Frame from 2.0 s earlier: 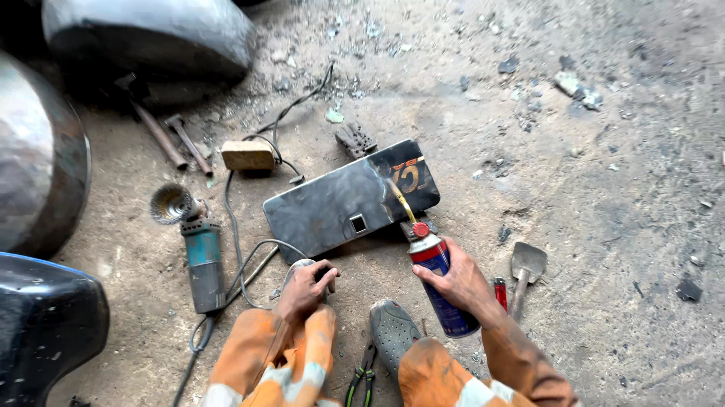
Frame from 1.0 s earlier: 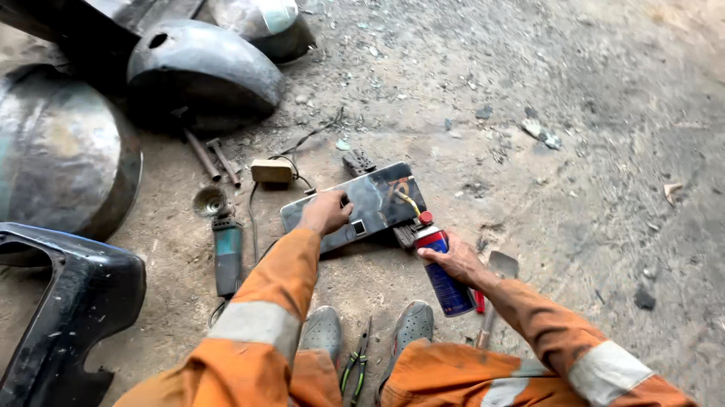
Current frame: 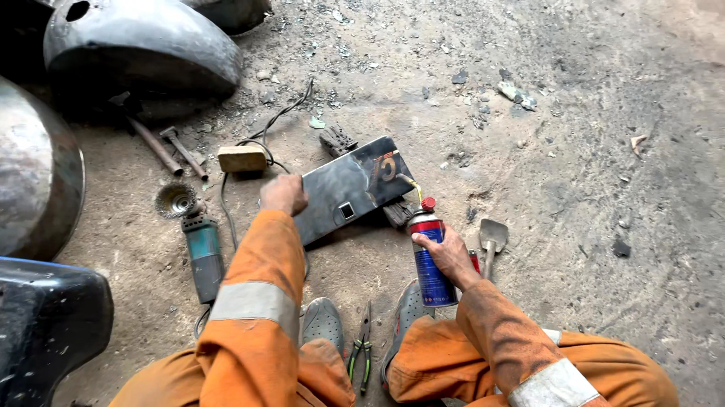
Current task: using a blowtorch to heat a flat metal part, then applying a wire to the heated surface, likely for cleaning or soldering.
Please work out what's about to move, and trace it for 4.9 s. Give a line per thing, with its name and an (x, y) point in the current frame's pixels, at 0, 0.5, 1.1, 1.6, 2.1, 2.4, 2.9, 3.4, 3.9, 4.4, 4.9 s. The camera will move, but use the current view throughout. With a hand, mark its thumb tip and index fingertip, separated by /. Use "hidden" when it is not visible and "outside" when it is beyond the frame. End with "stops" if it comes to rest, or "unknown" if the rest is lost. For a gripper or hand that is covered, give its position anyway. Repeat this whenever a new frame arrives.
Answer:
blue and red gas canister blowtorch: (432, 258) (444, 250) (447, 261) (427, 233) (417, 210) (415, 209) (411, 212) (404, 217) (395, 225) (403, 221) (411, 214)
left hand: (306, 192)/(297, 189) (238, 139)/(230, 138) (279, 137)/(276, 135) (267, 153)/(266, 151) (259, 158)/(256, 154) (253, 165)/(251, 160) (253, 163)/(251, 161) (261, 162)/(257, 160) stops
right hand: (409, 235)/(427, 233) (419, 226)/(433, 227) (422, 235)/(437, 238) (400, 208)/(417, 209) (390, 185)/(405, 188) (384, 184)/(402, 189) (380, 187)/(397, 192) (375, 195)/(392, 198) (365, 205)/(384, 201) (373, 199)/(391, 198) (380, 191)/(398, 194)

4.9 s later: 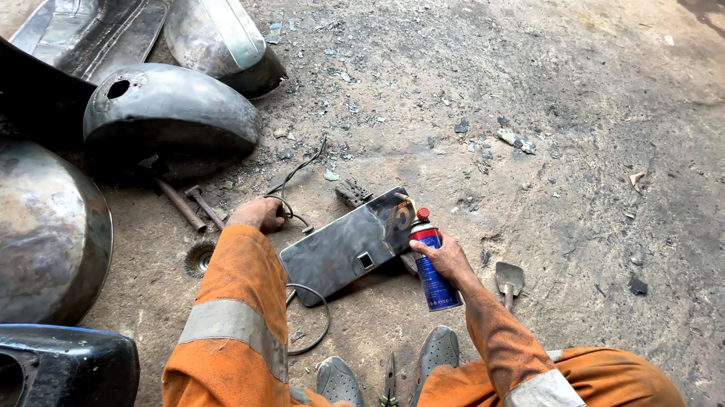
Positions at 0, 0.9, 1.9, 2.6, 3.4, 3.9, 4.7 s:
blue and red gas canister blowtorch: (433, 266) (446, 272) (439, 276) (430, 281) (418, 277) (422, 272) (432, 269)
right hand: (401, 245)/(418, 246) (415, 250)/(430, 251) (407, 257)/(424, 258) (398, 264)/(416, 261) (388, 259)/(405, 253) (393, 253)/(411, 248) (398, 248)/(414, 248)

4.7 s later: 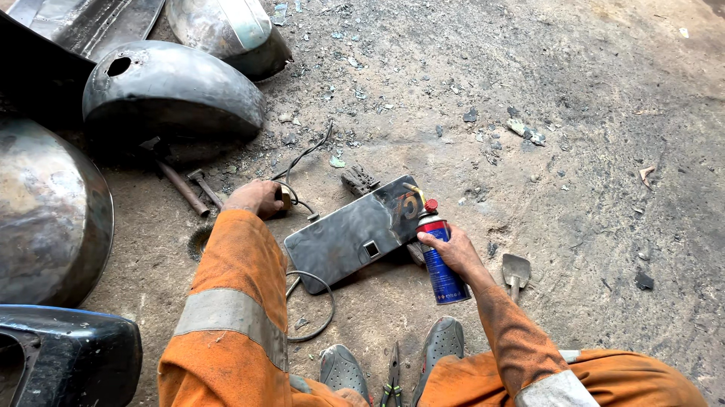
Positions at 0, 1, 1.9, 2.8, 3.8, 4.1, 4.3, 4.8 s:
blue and red gas canister blowtorch: (442, 259) (437, 272) (459, 267) (455, 275) (447, 279) (450, 283) (449, 283) (443, 278)
left hand: (280, 203)/(276, 201) (292, 198)/(290, 198) (298, 196)/(296, 195) (314, 192)/(310, 191) (313, 190)/(311, 189) (316, 191)/(313, 188) (317, 190)/(314, 189) (303, 194)/(303, 193)
right hand: (408, 237)/(423, 238) (404, 252)/(418, 249) (429, 244)/(443, 244) (426, 255)/(440, 253) (419, 263)/(433, 260) (421, 267)/(436, 263) (420, 268)/(435, 264) (414, 261)/(427, 255)

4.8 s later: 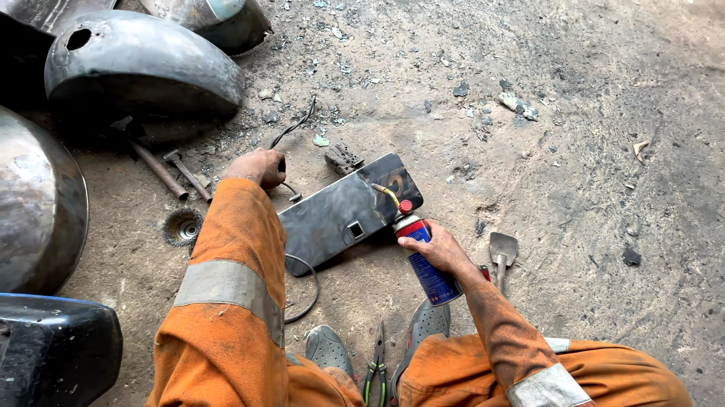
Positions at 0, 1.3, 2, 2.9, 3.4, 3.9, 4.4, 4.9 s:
blue and red gas canister blowtorch: (426, 259) (460, 281) (484, 277) (466, 261) (444, 245) (429, 249) (426, 249) (429, 242)
left hand: (282, 175)/(282, 174) (319, 164)/(315, 162) (325, 165)/(323, 161) (303, 170)/(301, 166) (285, 183)/(281, 178) stops
right hand: (395, 242)/(410, 236) (429, 271)/(439, 261) (455, 262)/(468, 255) (437, 242)/(451, 240) (418, 225)/(432, 226) (402, 229)/(417, 229) (399, 228)/(414, 228) (406, 220)/(421, 222)

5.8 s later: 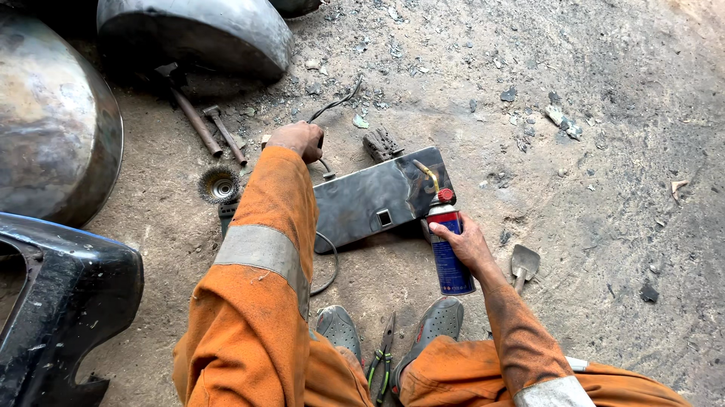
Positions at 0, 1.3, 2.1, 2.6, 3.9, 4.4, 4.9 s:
blue and red gas canister blowtorch: (450, 249) (464, 258) (472, 261) (468, 267) (473, 274) (492, 290) (492, 294)
left hand: (319, 152)/(316, 150) (340, 150)/(335, 147) (348, 149)/(342, 146) (354, 147)/(349, 143) (354, 145)/(351, 145) (363, 145)/(360, 145) (363, 145)/(359, 146)
right hand: (427, 225)/(440, 225) (442, 234)/(455, 234) (450, 237)/(462, 235) (444, 246)/(456, 240) (445, 261)/(455, 249) (468, 280)/(472, 256) (469, 284)/(474, 260)

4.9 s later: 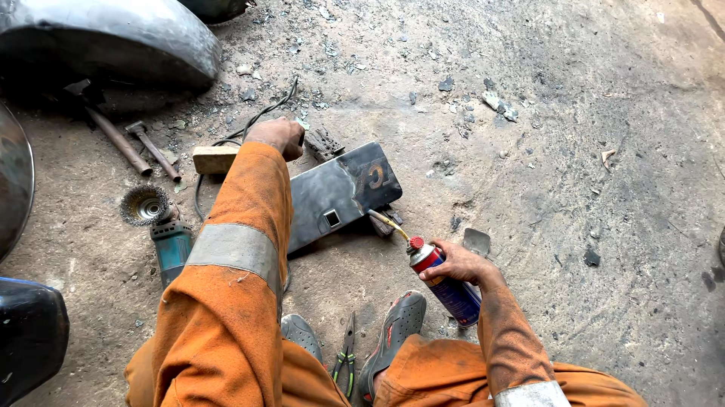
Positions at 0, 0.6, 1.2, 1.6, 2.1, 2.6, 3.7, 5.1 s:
blue and red gas canister blowtorch: (444, 283) (454, 282) (469, 279) (464, 280) (455, 282) (443, 279) (452, 268) (442, 264)
left hand: (300, 149)/(297, 151) (300, 150)/(298, 150) (300, 151)/(298, 150) (299, 150)/(298, 150) (296, 150)/(293, 150) (296, 150)/(292, 149) (292, 152)/(287, 150) (282, 150)/(280, 150)
right hand: (421, 276)/(425, 252) (429, 274)/(433, 252) (442, 270)/(448, 248) (443, 267)/(447, 245) (432, 270)/(436, 248) (418, 271)/(421, 246) (430, 253)/(438, 238) (416, 251)/(427, 231)

